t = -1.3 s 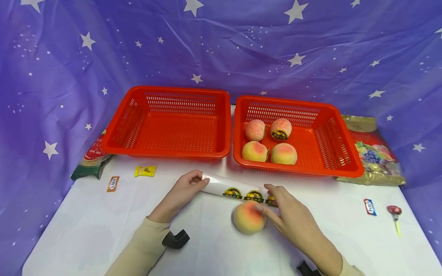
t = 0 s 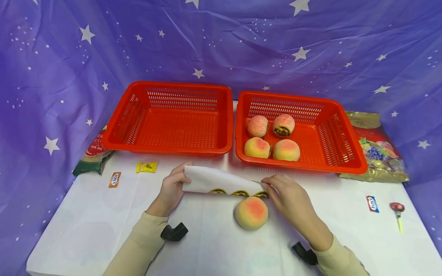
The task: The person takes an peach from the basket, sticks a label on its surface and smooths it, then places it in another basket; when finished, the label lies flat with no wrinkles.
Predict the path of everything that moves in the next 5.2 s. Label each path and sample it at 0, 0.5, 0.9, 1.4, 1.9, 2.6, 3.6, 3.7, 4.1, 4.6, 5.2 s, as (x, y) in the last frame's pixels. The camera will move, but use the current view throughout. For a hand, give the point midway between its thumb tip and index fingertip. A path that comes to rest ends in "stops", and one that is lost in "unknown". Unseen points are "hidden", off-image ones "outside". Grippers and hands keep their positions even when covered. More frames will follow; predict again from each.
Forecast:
yellow-pink peach: (251, 213) (251, 213) (251, 213) (251, 213) (251, 213) (254, 214) (245, 200) (244, 201) (240, 204) (237, 203) (235, 202)
black and yellow sticker label: hidden (266, 181) (270, 183) (273, 183) (272, 185) (273, 185) (269, 180) (267, 180) (259, 188) (249, 192) (245, 192)
left hand: (191, 180) (194, 176) (194, 173) (195, 165) (211, 173) (262, 223) (244, 196) (241, 196) (239, 196) (238, 194) (235, 193)
right hand: (266, 187) (278, 185) (283, 188) (286, 188) (284, 189) (285, 189) (282, 186) (280, 187) (268, 196) (259, 205) (247, 213)

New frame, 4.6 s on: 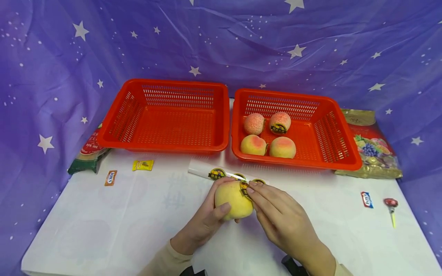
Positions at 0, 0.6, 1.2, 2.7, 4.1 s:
black and yellow sticker label: (244, 189) (240, 189) (240, 193) (233, 199) (230, 200)
right hand: (254, 202) (243, 210) (239, 221) (245, 202) (244, 202)

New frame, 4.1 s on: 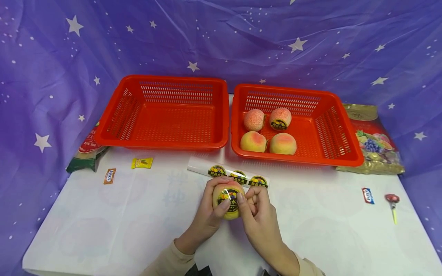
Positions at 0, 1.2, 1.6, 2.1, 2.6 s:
yellow-pink peach: (229, 200) (237, 203) (273, 155) (313, 114) (311, 123)
black and yellow sticker label: (229, 199) (233, 195) (282, 154) (321, 113) (317, 125)
left hand: (230, 191) (238, 196) (284, 153) (320, 113) (320, 122)
right hand: (244, 201) (348, 144) stops

